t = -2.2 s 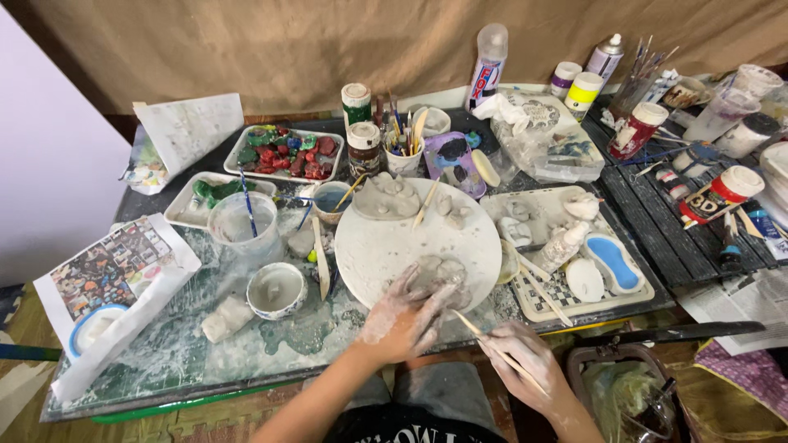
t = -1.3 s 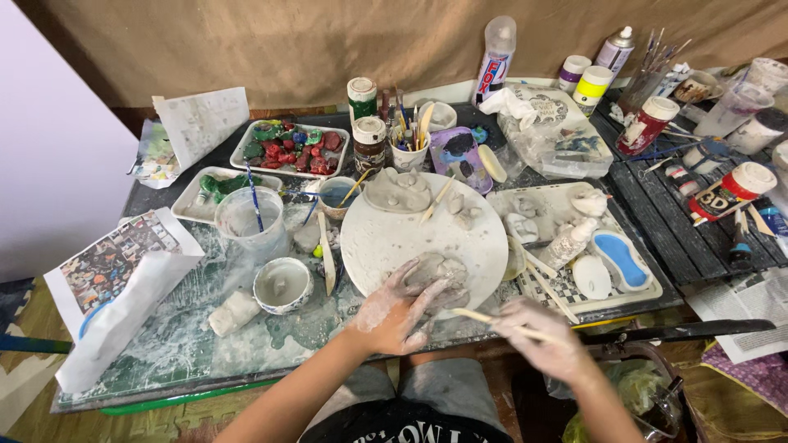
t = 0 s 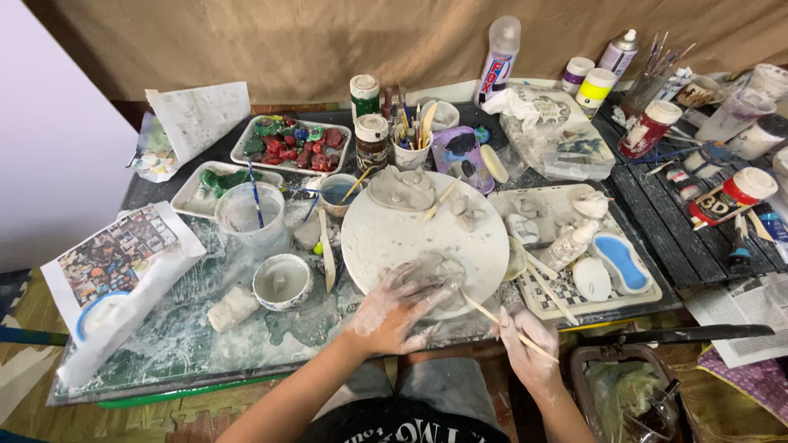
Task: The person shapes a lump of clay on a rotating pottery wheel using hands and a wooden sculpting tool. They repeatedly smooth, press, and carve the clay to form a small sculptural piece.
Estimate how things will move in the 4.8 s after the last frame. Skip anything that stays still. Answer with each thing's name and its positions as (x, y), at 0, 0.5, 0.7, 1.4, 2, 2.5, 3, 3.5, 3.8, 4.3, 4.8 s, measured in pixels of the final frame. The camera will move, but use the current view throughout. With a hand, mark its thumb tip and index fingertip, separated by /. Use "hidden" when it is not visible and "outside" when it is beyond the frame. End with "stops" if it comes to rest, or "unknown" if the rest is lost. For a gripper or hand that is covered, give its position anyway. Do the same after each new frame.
flat wooden sculpting tool: (508, 327) (518, 334) (501, 331) (467, 338) (463, 329) (507, 301) (488, 299) (495, 301) (491, 305) (459, 281) (475, 285)
flat sculpted gray clay piece: (435, 279) (434, 278) (430, 284) (419, 282) (417, 281) (413, 282) (404, 276) (404, 277) (400, 277) (391, 272) (392, 272)
left hand: (433, 333)/(451, 286) (432, 329)/(450, 285) (416, 312)/(428, 266) (428, 321)/(408, 246) (429, 321)/(407, 244) (422, 320)/(408, 245) (407, 328)/(419, 269) (408, 323)/(426, 272) (403, 322)/(420, 274) (404, 300)/(394, 246) (386, 288)/(377, 244)
right hand: (504, 319)/(504, 332) (511, 322)/(510, 332) (498, 326)/(498, 330) (464, 343)/(455, 327) (462, 332)/(453, 325) (502, 311)/(496, 301) (484, 311)/(480, 302) (491, 315)/(484, 304) (487, 313)/(487, 301) (461, 295)/(463, 259) (482, 305)/(483, 284)

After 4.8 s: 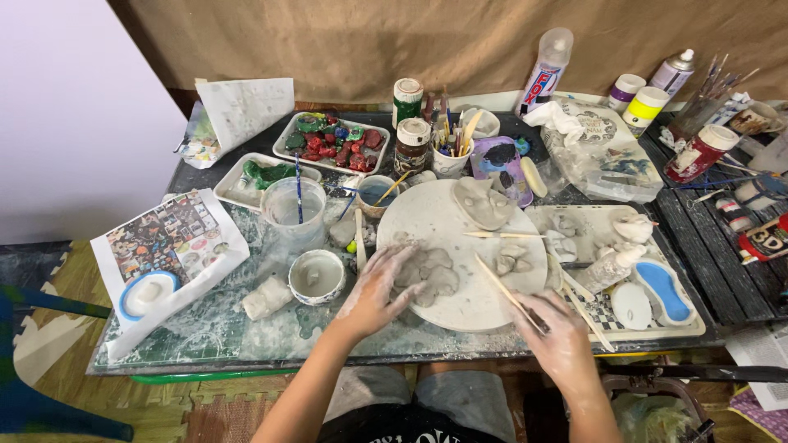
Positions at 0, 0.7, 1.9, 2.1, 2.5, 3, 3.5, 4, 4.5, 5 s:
flat wooden sculpting tool: (510, 295) (498, 336) (501, 351) (512, 338) (523, 346) (520, 336) (515, 295) (521, 286) (506, 286) (497, 296)
flat sculpted gray clay piece: (427, 274) (434, 279) (449, 286) (450, 288) (446, 285) (442, 283) (437, 279) (430, 279) (426, 276) (423, 275)
left hand: (420, 289)/(415, 245) (434, 314)/(423, 259) (447, 316)/(436, 273) (445, 317)/(436, 273) (440, 308)/(436, 272) (443, 328)/(445, 286) (438, 324)/(452, 284) (431, 322)/(445, 279) (433, 320)/(442, 274) (427, 312)/(434, 267)
right hand: (515, 316)/(518, 295) (517, 351)/(511, 326) (486, 325)/(479, 327) (493, 318)/(489, 326) (502, 331)/(503, 324) (501, 331)/(504, 320) (501, 303)/(498, 299) (506, 297)/(502, 291) (492, 288)/(490, 284) (481, 294)/(478, 290)

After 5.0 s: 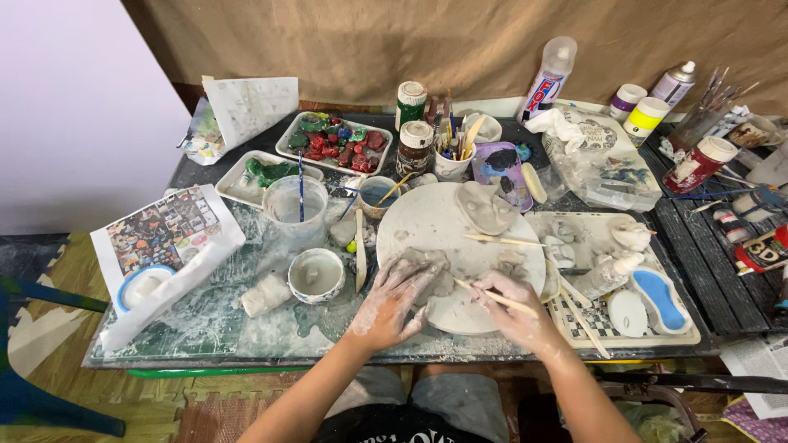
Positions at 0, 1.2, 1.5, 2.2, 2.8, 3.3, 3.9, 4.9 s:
flat wooden sculpting tool: (496, 298) (521, 250) (484, 242) stops
left hand: (427, 313)/(434, 268) (365, 280)/(362, 254) (290, 287)/(290, 279) (266, 293)/(283, 276) (425, 315)/(388, 252) (432, 310)/(393, 248) (404, 311)/(361, 259) (427, 313)/(392, 244)
right hand: (480, 296)/(478, 292) (525, 264)/(523, 248) (514, 257)/(514, 240) (311, 313)/(320, 290) (428, 319)/(441, 313) (434, 315)/(426, 288) (421, 297)/(421, 254) (444, 298)/(439, 281)

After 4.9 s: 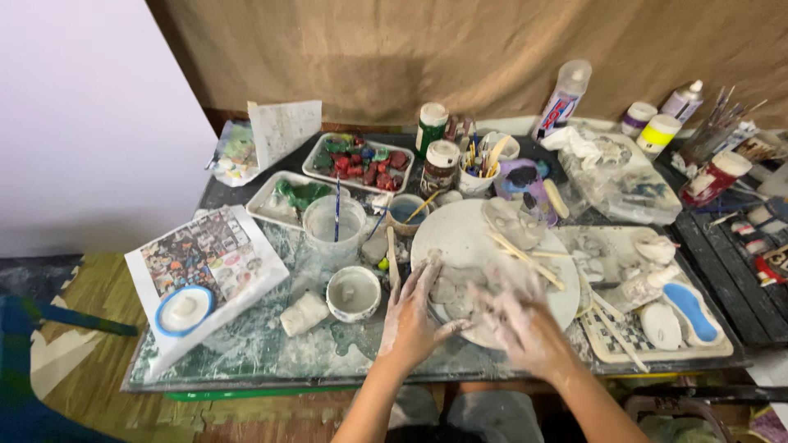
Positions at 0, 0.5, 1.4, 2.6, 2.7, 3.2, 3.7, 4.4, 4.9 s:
left hand: (467, 327)/(431, 259) (469, 329)/(435, 261) (469, 333)/(435, 262) (436, 328)/(433, 302) (437, 328)/(431, 300) (462, 329)/(434, 261) (461, 327)/(436, 262) (459, 331)/(430, 270) (433, 306)/(434, 276)
right hand: (487, 312)/(480, 295) (491, 316)/(484, 268) (509, 320)/(489, 293) (353, 323)/(364, 302) (352, 327)/(361, 305) (494, 336)/(481, 300) (494, 354)/(482, 318) (495, 338)/(502, 338) (341, 331)/(356, 307)

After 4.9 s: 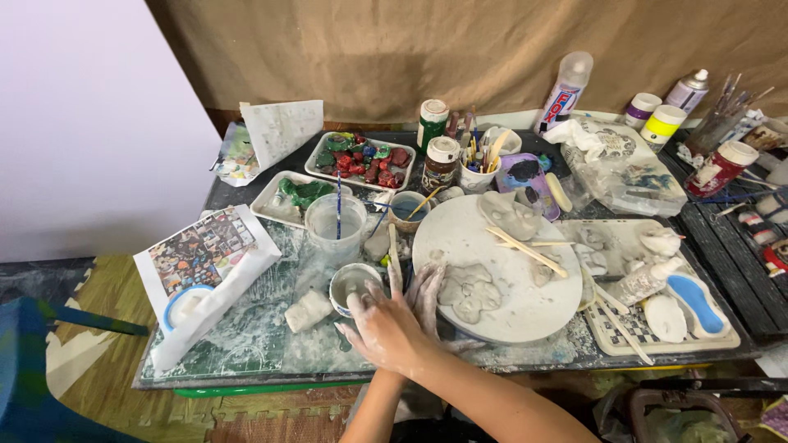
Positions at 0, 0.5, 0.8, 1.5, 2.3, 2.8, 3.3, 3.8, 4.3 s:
left hand: (434, 301)/(435, 272) (468, 345)/(434, 263) (469, 347)/(436, 263) (469, 337)/(436, 265) (469, 338)/(439, 266) (472, 335)/(439, 264) (474, 333)/(441, 265) (454, 305)/(440, 268) (456, 285)/(451, 260)
right hand: (343, 327)/(357, 302) (494, 362)/(493, 346) (508, 356)/(494, 336) (555, 286)/(560, 265) (533, 269)/(541, 253) (637, 281)/(613, 257) (629, 287)/(599, 259) (544, 288)/(541, 267) (546, 259)/(545, 247)

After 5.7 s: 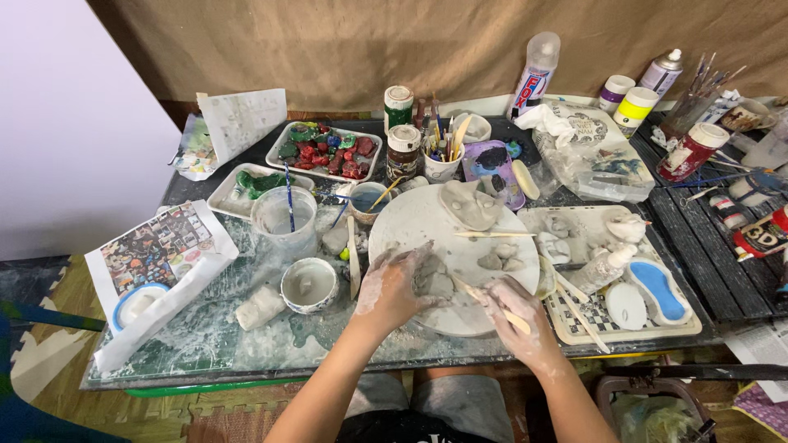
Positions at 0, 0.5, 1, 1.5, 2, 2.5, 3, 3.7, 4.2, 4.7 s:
flat wooden sculpting tool: (490, 304) (509, 297) (521, 281) (503, 236) (497, 236) (456, 228) (440, 224) (461, 245) (483, 263) (501, 282)
round white pottery wheel: (453, 260) (453, 260) (453, 260) (451, 262) (455, 257) (447, 256) (446, 245) (446, 247) (449, 248) (454, 255)
flat sculpted gray clay piece: (425, 279) (421, 280) (417, 277) (402, 263) (404, 236) (400, 245) (400, 242) (402, 263) (409, 263) (425, 278)
left hand: (443, 305)/(428, 243) (434, 305)/(436, 255) (446, 331)/(443, 271) (419, 295)/(379, 230) (406, 281)/(373, 226) (418, 294)/(368, 219) (420, 290)/(374, 216) (423, 296)/(390, 234) (404, 283)/(375, 233) (401, 268)/(373, 247)
right hand: (494, 303)/(486, 292) (504, 286)/(500, 287) (523, 273)/(515, 268) (501, 243)/(496, 232) (499, 238)/(492, 225) (454, 235)/(448, 229) (440, 233)/(438, 227) (460, 256)/(459, 245) (483, 275)/(481, 254) (499, 284)/(502, 275)

